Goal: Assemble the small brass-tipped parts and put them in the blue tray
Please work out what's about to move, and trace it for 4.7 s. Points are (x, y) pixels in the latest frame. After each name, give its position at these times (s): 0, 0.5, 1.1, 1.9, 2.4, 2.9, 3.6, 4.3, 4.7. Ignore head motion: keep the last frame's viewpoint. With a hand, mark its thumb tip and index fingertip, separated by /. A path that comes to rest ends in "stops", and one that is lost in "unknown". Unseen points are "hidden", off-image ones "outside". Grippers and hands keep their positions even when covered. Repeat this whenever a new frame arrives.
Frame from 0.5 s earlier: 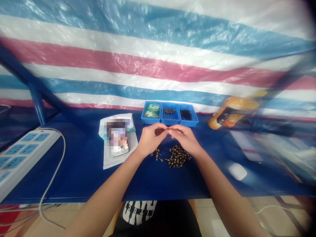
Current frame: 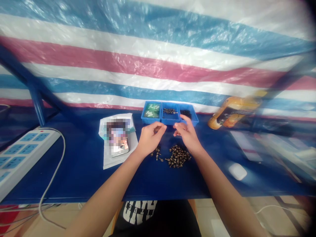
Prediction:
left hand: (166, 127)/(166, 130) (158, 130)/(158, 132) (160, 133)/(159, 134) (160, 133)/(160, 134) (155, 135)/(160, 133) (156, 136)/(160, 134) (157, 137)/(161, 138) (158, 135)/(161, 138) (159, 131)/(162, 131)
right hand: (176, 124)/(175, 122) (160, 153)/(163, 147) (162, 146)/(164, 148) (164, 144)/(164, 146) (164, 144)/(164, 145) (166, 144)/(164, 144) (166, 144)/(163, 145) (165, 144)/(163, 145) (165, 139)/(168, 143)

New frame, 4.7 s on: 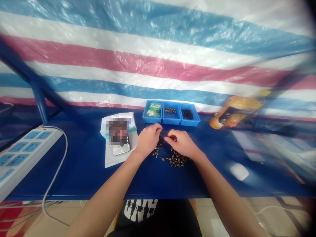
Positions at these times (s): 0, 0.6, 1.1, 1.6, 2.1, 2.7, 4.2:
left hand: (160, 130)/(163, 130) (160, 128)/(162, 129) (165, 129)/(167, 126) (163, 125)/(164, 127) (165, 138)/(162, 136) (161, 137)/(163, 137) (166, 127)/(164, 127)
right hand: (167, 138)/(170, 142) (176, 123)/(176, 122) (168, 135)/(165, 134) (172, 129)/(173, 131) (185, 120)/(188, 115) (175, 126)/(174, 126) (168, 134)/(167, 134)

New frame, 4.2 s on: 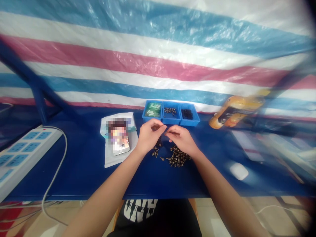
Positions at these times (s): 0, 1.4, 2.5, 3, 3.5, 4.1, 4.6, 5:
left hand: (166, 127)/(163, 127) (167, 128)/(161, 131) (166, 128)/(163, 128) (166, 128)/(163, 128) (167, 129)/(164, 129) (168, 131)/(168, 131) (168, 128)/(167, 129) (166, 126)/(165, 129)
right hand: (167, 134)/(167, 134) (170, 130)/(169, 132) (169, 131)/(169, 132) (176, 123)/(180, 136) (188, 117)/(187, 119) (171, 130)/(169, 129) (175, 124)/(176, 133) (177, 122)/(180, 131)

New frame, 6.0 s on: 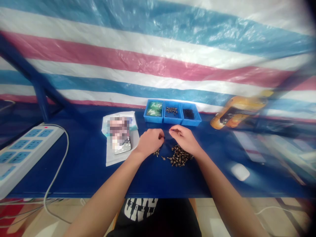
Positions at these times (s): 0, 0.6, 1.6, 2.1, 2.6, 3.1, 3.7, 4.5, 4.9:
left hand: (162, 138)/(163, 139) (166, 129)/(167, 128) (167, 128)/(165, 127) (169, 127)/(166, 126) (170, 126)/(166, 125) (166, 128)/(166, 128) (162, 137)/(162, 138) (164, 132)/(167, 133) (167, 128)/(167, 124)
right hand: (170, 132)/(169, 132) (166, 136)/(164, 136) (186, 118)/(185, 124) (167, 132)/(167, 137) (172, 127)/(172, 131) (181, 122)/(180, 123) (167, 138)/(165, 137) (169, 133)/(166, 133) (169, 132)/(166, 133)

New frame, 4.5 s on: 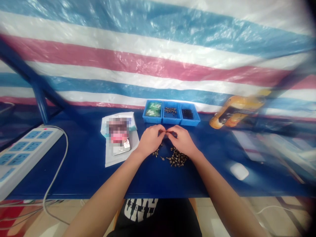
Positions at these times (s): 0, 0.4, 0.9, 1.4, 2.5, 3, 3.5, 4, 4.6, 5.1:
thin black sleeve: hidden hidden (167, 130) (167, 139) stops
small brass-tipped part: hidden hidden hidden hidden hidden hidden (173, 141) (171, 131) (178, 128) hidden
left hand: (163, 133)/(166, 133) (165, 129)/(166, 124) (168, 131)/(171, 126) (168, 130)/(168, 127) (165, 127)/(165, 128) (162, 129)/(164, 129) (163, 130)/(165, 130) (166, 131)/(168, 130) stops
right hand: (168, 134)/(165, 134) (168, 133)/(165, 134) (169, 129)/(169, 133) (173, 127)/(172, 130) (187, 118)/(187, 120) (175, 146)/(172, 144) (175, 142)/(172, 142) (175, 132)/(171, 131) (178, 125)/(181, 132) (172, 138)/(171, 137)

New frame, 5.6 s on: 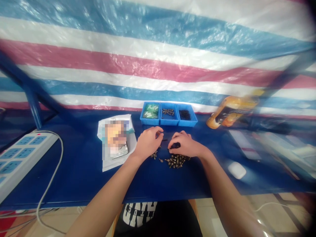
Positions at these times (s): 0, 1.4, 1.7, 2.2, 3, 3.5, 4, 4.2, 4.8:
small brass-tipped part: (169, 149) (170, 129) hidden hidden hidden hidden hidden hidden hidden
small brass-tipped part: hidden hidden hidden (170, 147) (168, 132) (170, 131) (171, 131) (174, 123) hidden
left hand: (162, 134)/(164, 133) (163, 125)/(162, 133) (160, 127)/(160, 131) (162, 128)/(161, 133) (166, 135)/(169, 132) (169, 133)/(170, 132) (169, 132)/(170, 131) (166, 129)/(167, 131) (164, 130)/(165, 133)
right hand: (171, 152)/(170, 151) (172, 128)/(172, 127) (172, 133)/(171, 135) (173, 149)/(171, 148) (170, 132)/(169, 132) (171, 131)/(168, 127) (171, 128)/(173, 138) (176, 124)/(175, 127) (172, 144)/(172, 146)

